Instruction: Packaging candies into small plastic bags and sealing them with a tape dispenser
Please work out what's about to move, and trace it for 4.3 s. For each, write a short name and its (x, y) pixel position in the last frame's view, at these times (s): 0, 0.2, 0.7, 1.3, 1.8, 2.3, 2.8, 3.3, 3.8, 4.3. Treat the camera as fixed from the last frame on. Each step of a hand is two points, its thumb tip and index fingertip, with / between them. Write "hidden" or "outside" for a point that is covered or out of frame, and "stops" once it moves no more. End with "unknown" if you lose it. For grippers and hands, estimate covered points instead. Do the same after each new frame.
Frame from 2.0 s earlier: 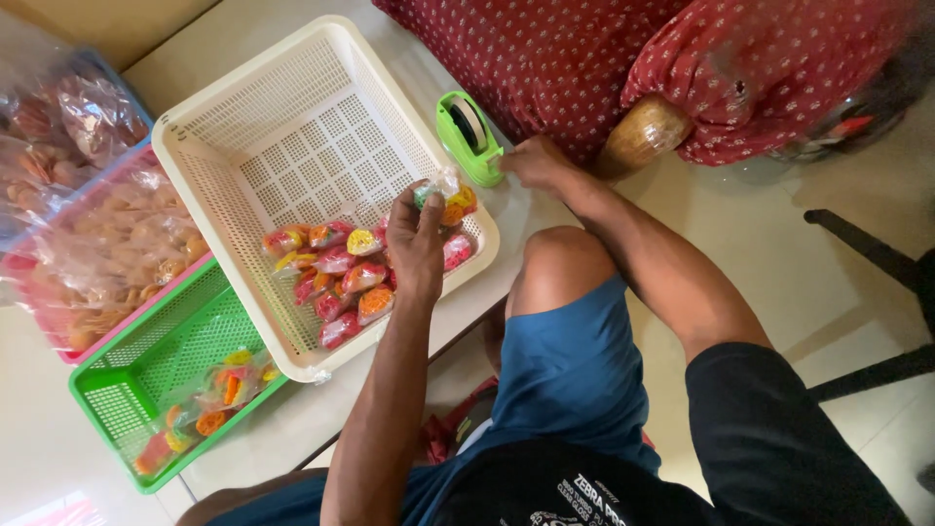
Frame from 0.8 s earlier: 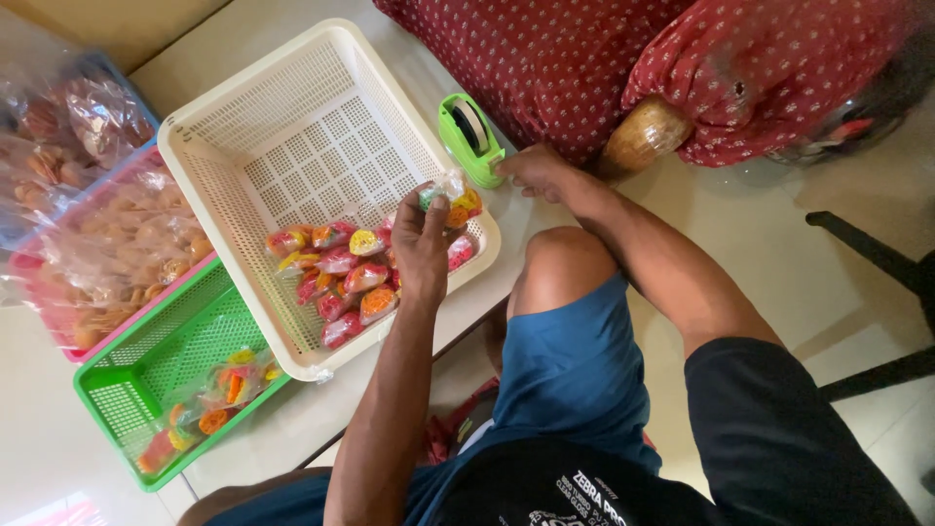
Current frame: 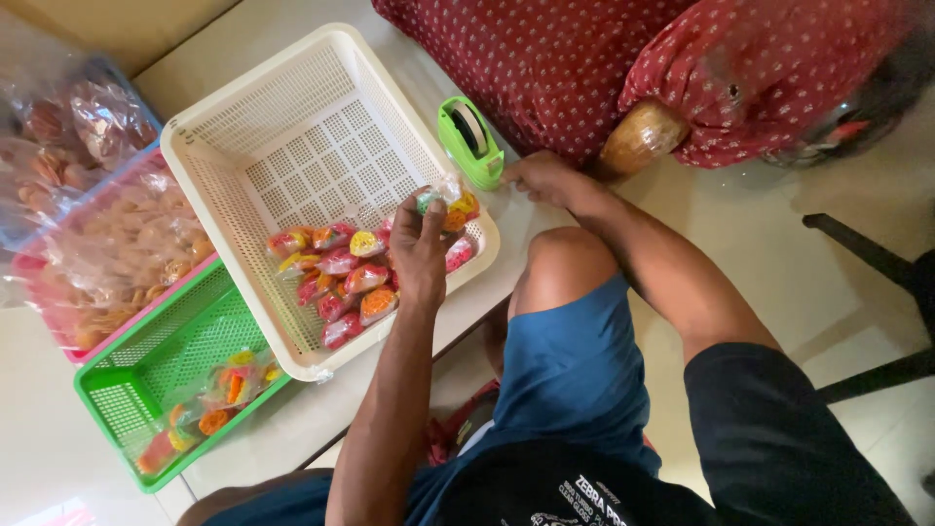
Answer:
small clear bag of green, orange and yellow candies: (444, 203) (432, 200) (390, 208) (362, 232) (365, 231) (357, 231) (332, 221) (298, 240) (292, 236) (304, 239)
left hand: (434, 198)/(428, 186) (422, 199)/(417, 187) (383, 216)/(368, 200) (364, 239)/(339, 219) (366, 243)/(347, 228) (361, 240)/(334, 223) (334, 240)/(314, 224) (294, 249)/(284, 240) (284, 248)/(265, 226) (274, 244)/(279, 220)
right hand: (499, 174)/(505, 173) (501, 170)/(504, 175) (431, 212)/(427, 213) (371, 229)/(377, 235) (370, 231)/(387, 240) (366, 225)/(382, 242) (347, 225)/(383, 250) (303, 258)/(351, 278) (281, 260)/(283, 203) (287, 237)/(284, 211)

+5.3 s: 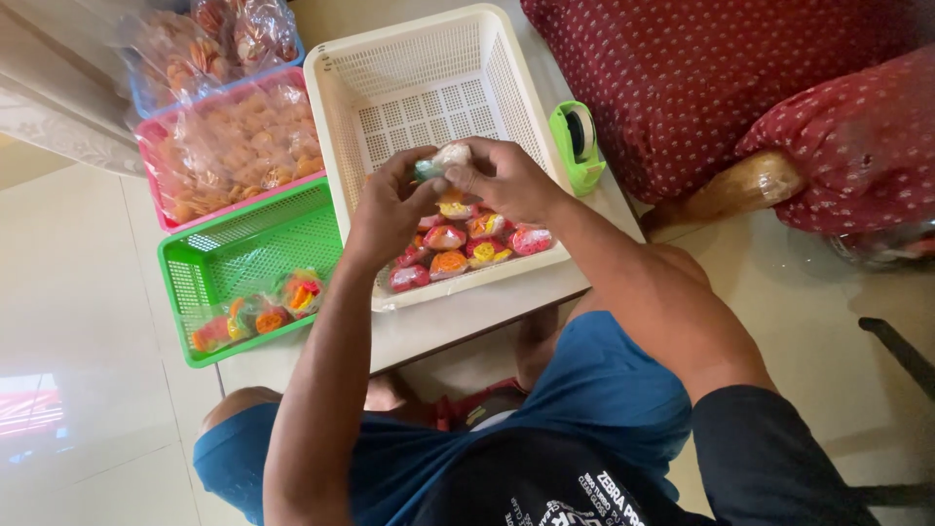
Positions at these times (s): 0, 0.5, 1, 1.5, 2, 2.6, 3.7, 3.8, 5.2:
small clear bag of green, orange and yellow candies: (444, 165) (463, 161) (464, 169) (456, 183) (450, 187) (448, 184) (437, 170) (420, 175) (445, 158)
small clear bag of green and yellow lattice candies: (297, 282) (297, 282) (297, 282) (297, 282) (297, 282) (297, 282) (297, 282) (297, 282) (278, 302)
left hand: (445, 184)/(434, 147) (457, 176)/(456, 154) (462, 181)/(458, 166) (445, 195)/(444, 184) (436, 199)/(446, 180) (433, 194)/(435, 169) (277, 223)/(278, 207) (267, 238)/(267, 219) (243, 321)/(257, 315)
right hand: (439, 170)/(433, 150) (466, 169)/(453, 153) (472, 176)/(465, 170) (463, 184)/(449, 179) (462, 180)/(442, 174) (454, 178)/(442, 165) (404, 176)/(398, 164) (387, 181)/(380, 173) (238, 276)/(253, 286)

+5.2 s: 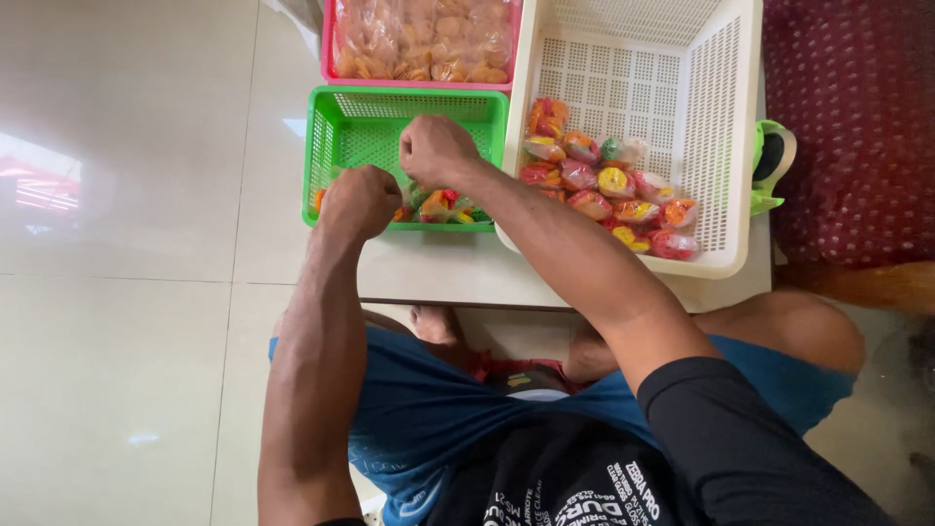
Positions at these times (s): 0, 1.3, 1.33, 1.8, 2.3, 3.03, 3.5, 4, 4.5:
small clear bag of green and yellow lattice candies: (413, 197) (441, 139) (442, 139) (481, 130) (549, 147) (611, 152) (611, 165) (618, 172) (613, 184)
left hand: (390, 202)/(400, 201) (424, 141)/(426, 138) (429, 141)/(428, 135) (466, 119)/(471, 118) (554, 136)/(544, 132) (637, 112)/(637, 100) (651, 104)/(654, 82) (659, 161)/(659, 107) (639, 144)/(634, 144)
right hand: (404, 156)/(412, 172) (459, 109)/(460, 116) (463, 106)/(462, 115) (514, 86)/(528, 112) (595, 110)/(617, 134) (633, 186)/(626, 95) (642, 154)/(634, 120) (648, 130)/(649, 113) (661, 126)/(659, 138)

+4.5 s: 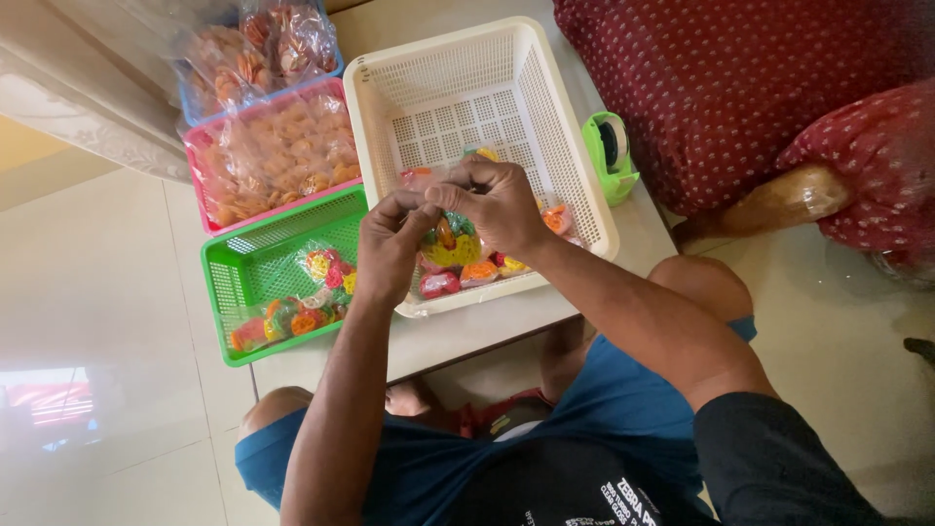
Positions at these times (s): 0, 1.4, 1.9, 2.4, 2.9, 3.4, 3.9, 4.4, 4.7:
small clear bag of green and yellow lattice candies: (447, 238) (445, 245) (439, 248) (432, 252) (433, 251) (430, 253) (439, 262) (443, 245) (437, 244)
left hand: (434, 206)/(433, 206) (428, 200)/(426, 197) (411, 189)/(415, 194) (407, 192)/(421, 196) (418, 199)/(425, 189) (414, 202)/(416, 184) (431, 221)/(426, 186) (423, 200)/(419, 211) (389, 193)/(403, 197)
right hand: (426, 193)/(437, 199) (436, 210)/(435, 205) (436, 208)/(426, 197) (434, 220)/(417, 212) (442, 215)/(426, 209) (436, 208)/(437, 201) (431, 217)/(430, 208) (443, 198)/(440, 204) (441, 201)/(439, 207)

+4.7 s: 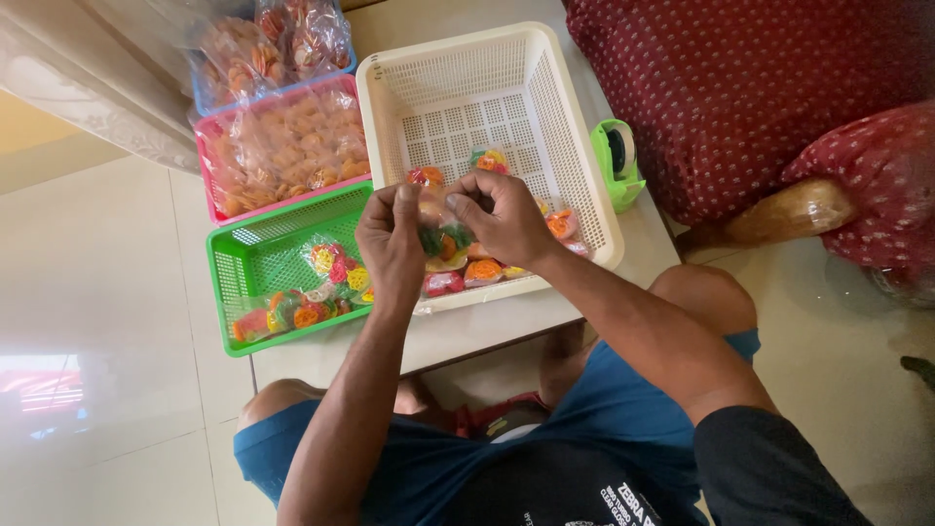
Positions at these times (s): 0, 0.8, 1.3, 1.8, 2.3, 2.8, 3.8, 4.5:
small clear bag of green and yellow lattice candies: (446, 240) (458, 233) (457, 233) (452, 222) (456, 216) (460, 215) (450, 244) (442, 246)
left hand: (400, 188)/(413, 192) (436, 205)/(441, 203) (434, 206)/(440, 201) (426, 201)/(439, 189) (448, 211)/(440, 210) (456, 214)/(445, 188) (453, 208)/(438, 196) (436, 202)/(433, 204)
right hand: (451, 198)/(448, 203) (451, 199)/(448, 202) (442, 204)/(431, 202) (457, 185)/(449, 196) (457, 178)/(453, 187) (459, 173)/(453, 188) (456, 180)/(449, 194) (437, 221)/(442, 203)

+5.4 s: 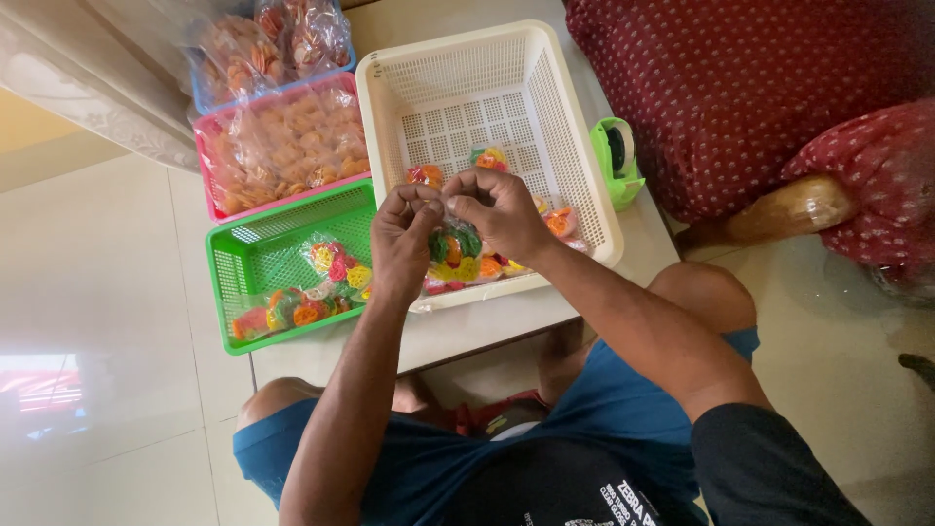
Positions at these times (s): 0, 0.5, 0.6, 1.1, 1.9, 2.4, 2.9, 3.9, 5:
small clear bag of green and yellow lattice candies: (453, 245) (449, 247) (449, 247) (454, 238) (452, 234) (445, 229) (437, 224) (431, 198) (448, 200)
left hand: (442, 201)/(438, 194) (432, 208)/(434, 199) (433, 209)/(435, 199) (441, 207)/(440, 194) (478, 248)/(469, 214) (462, 224)/(456, 191) (439, 209)/(444, 194) (417, 192)/(425, 180) (444, 202)/(438, 183)
right hand: (448, 203)/(444, 192) (455, 207)/(445, 203) (460, 205)/(445, 201) (447, 204)/(449, 192) (457, 199)/(452, 199) (455, 207)/(439, 197) (453, 212)/(444, 209) (452, 183)/(464, 137) (451, 190)/(443, 175)

